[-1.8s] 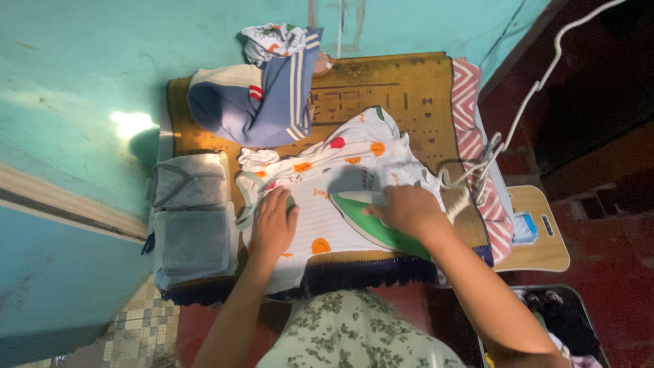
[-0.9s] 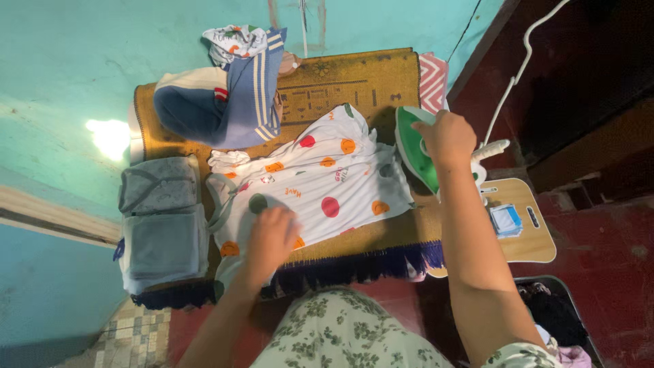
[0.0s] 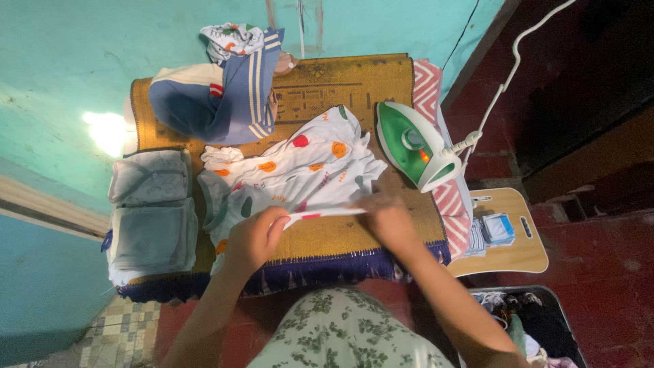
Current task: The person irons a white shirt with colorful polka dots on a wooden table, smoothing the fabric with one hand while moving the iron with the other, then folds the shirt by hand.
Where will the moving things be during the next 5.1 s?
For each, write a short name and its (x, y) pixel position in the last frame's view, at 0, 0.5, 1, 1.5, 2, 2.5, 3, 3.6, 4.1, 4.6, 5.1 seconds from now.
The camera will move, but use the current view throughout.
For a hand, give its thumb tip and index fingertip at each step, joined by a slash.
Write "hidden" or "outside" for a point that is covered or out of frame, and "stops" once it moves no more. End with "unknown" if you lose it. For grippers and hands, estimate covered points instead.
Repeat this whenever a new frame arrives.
green and white iron: (415, 146) (415, 146) (415, 146) (415, 146) (415, 146) (415, 146) (415, 146) (415, 146) (415, 146) (400, 125) (359, 163)
white polka dot shirt: (294, 186) (310, 204) (316, 208) (314, 206) (312, 206) (306, 197) (304, 199) (312, 205) (312, 209) (314, 207) (314, 216)
left hand: (287, 219)/(284, 214) (305, 266)/(306, 255) (350, 145)/(344, 133) (357, 135)/(350, 141) (353, 122)/(353, 118) (385, 182)/(385, 177) (382, 167)/(386, 162) (345, 153)/(340, 130) (339, 149)/(339, 138) (312, 216)/(311, 207) (308, 214)/(304, 203)
right hand: (357, 215)/(357, 203) (396, 264)/(388, 245) (393, 203)/(388, 194) (360, 176)/(369, 164) (375, 183)/(384, 172) (389, 203)/(392, 192) (390, 206)/(390, 202) (358, 203)/(368, 174) (381, 174)/(393, 149) (391, 120)/(411, 107) (340, 172)/(357, 146)

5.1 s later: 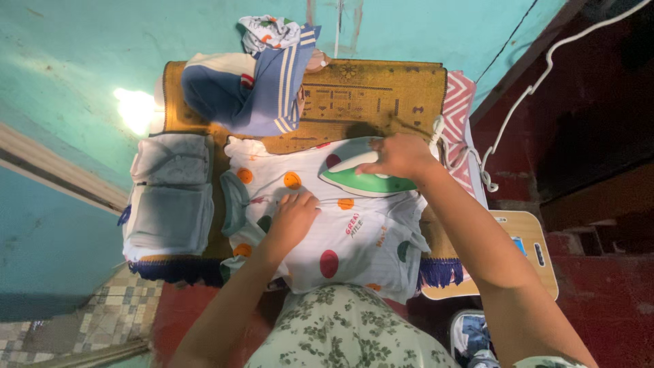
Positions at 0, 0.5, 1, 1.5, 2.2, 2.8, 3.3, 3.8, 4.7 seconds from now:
green and white iron: (376, 172) (366, 179) (316, 175) (311, 175) (302, 183) (301, 185) (301, 177) (280, 172) (260, 167)
white polka dot shirt: (325, 217) (321, 218) (320, 217) (318, 218) (318, 216) (323, 214) (329, 213) (326, 213) (314, 205)
left hand: (319, 214)/(317, 203) (263, 189)/(254, 186) (262, 200)/(257, 180) (257, 206)/(261, 205) (247, 202)/(253, 203) (241, 163)/(241, 155) (243, 154)/(241, 146) (249, 146)/(229, 137) (214, 109)/(208, 104)
right hand: (358, 177)/(376, 155) (351, 182)/(371, 164) (296, 180)/(322, 161) (297, 185)/(325, 166) (289, 193)/(314, 173) (290, 194)/(311, 171) (288, 188)/(316, 171) (259, 178)/(291, 165) (232, 164)/(264, 154)

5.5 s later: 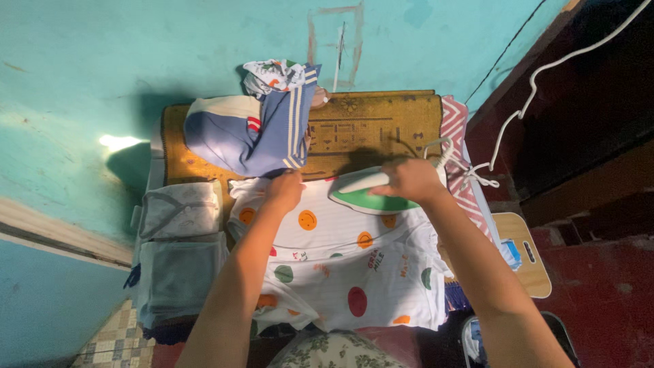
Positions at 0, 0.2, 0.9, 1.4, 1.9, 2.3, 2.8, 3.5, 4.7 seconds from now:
green and white iron: (382, 190) (382, 178) (413, 163) (413, 163) (413, 163) (413, 163) (413, 163) (413, 163) (403, 240)
white polka dot shirt: (342, 250) (340, 250) (348, 261) (344, 252) (312, 311) (298, 358) (300, 268) (314, 275) (300, 277)
left hand: (304, 187)/(297, 181) (300, 185)/(292, 180) (314, 218)/(307, 210) (221, 193)/(221, 182) (279, 225)/(282, 207) (252, 235)/(262, 217) (354, 184)/(353, 182) (353, 201)/(342, 197) (320, 213)/(315, 209)
right hand: (370, 196)/(384, 173) (364, 177)/(390, 163) (348, 199)/(340, 186) (377, 183)/(373, 176) (354, 322)/(335, 258) (328, 317)/(326, 287) (370, 217)/(373, 207) (362, 236)/(371, 208) (380, 229)/(377, 209)

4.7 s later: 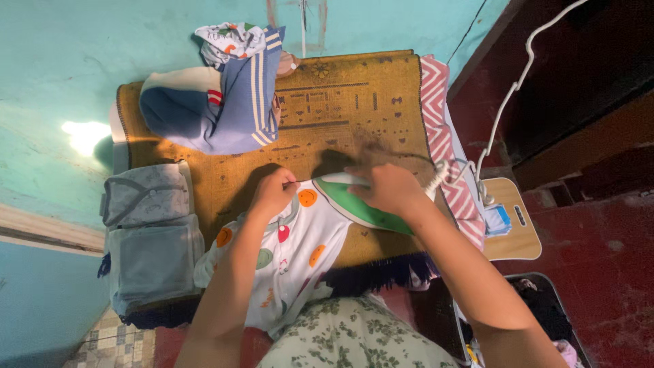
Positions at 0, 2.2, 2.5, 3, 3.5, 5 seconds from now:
green and white iron: (374, 202) (413, 169) (413, 169) (402, 166) (375, 226) (374, 218)
white polka dot shirt: (281, 250) (274, 94) (300, 167) (306, 193) (298, 187) (296, 185)
left hand: (297, 185)/(291, 181) outside (298, 210)/(303, 204) (305, 255)/(308, 245) (304, 255)/(306, 249) (298, 250)/(301, 246)
right hand: (352, 194)/(349, 174) outside (374, 196)/(362, 190) (382, 137)/(397, 108) (345, 230)/(351, 203) (343, 208)/(366, 194)

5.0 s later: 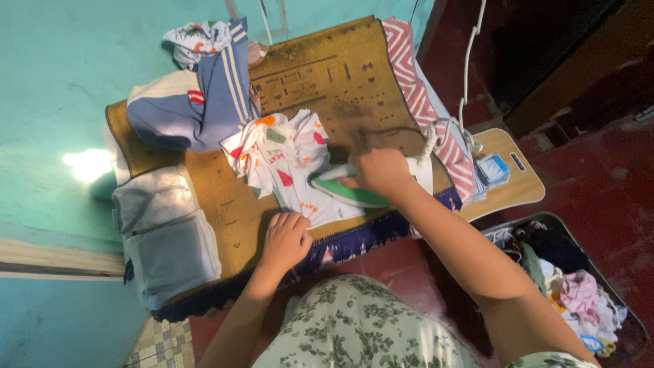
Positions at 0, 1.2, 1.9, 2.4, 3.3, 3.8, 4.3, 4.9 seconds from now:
green and white iron: (368, 184) (405, 130) (405, 130) (405, 130) (375, 144) (344, 182) (404, 139) (417, 135)
white polka dot shirt: (291, 169) (342, 118) (242, 91) (283, 165) (276, 169) (267, 170) (277, 169) (271, 162)
left hand: (304, 231)/(306, 227) (313, 37)/(325, 18) (31, 76)/(34, 53) (287, 203)/(287, 199) (301, 217)/(299, 209) (298, 218)/(297, 213) (313, 215)/(312, 207) (331, 134)/(333, 125)
right hand: (340, 182)/(360, 167) (359, 222)/(375, 171) (375, 75)/(360, 47) (364, 198)/(352, 186) (361, 133)/(369, 116) (325, 178)/(347, 163) (384, 116)/(397, 101) (384, 149)/(395, 116)

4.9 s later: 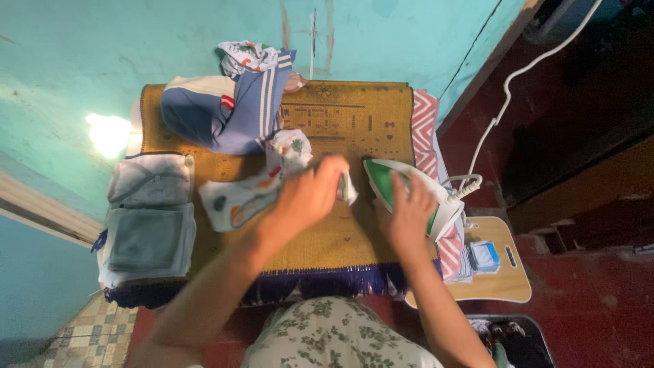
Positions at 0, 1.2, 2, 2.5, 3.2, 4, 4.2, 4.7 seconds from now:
green and white iron: (411, 194) (411, 194) (411, 194) (411, 194) (411, 194) (388, 166) (334, 176) (207, 233)
white polka dot shirt: (276, 184) (287, 198) (272, 195) (290, 214) (289, 199) (292, 201) (284, 201) (286, 190)
left hand: (336, 174)/(340, 167) (366, 49)/(377, 7) (31, 128)/outside (189, 93)/(187, 91) (307, 264)/(305, 251) (215, 214)/(212, 212) (204, 222)/(203, 217) (210, 221)/(211, 222)
right hand: (381, 202)/(397, 175) (331, 197)/(366, 149) (512, 171)/(508, 160) (384, 138)/(384, 129) (340, 277)/(334, 260) (394, 155)/(410, 144) (349, 162)/(385, 163) (267, 244)/(290, 222)

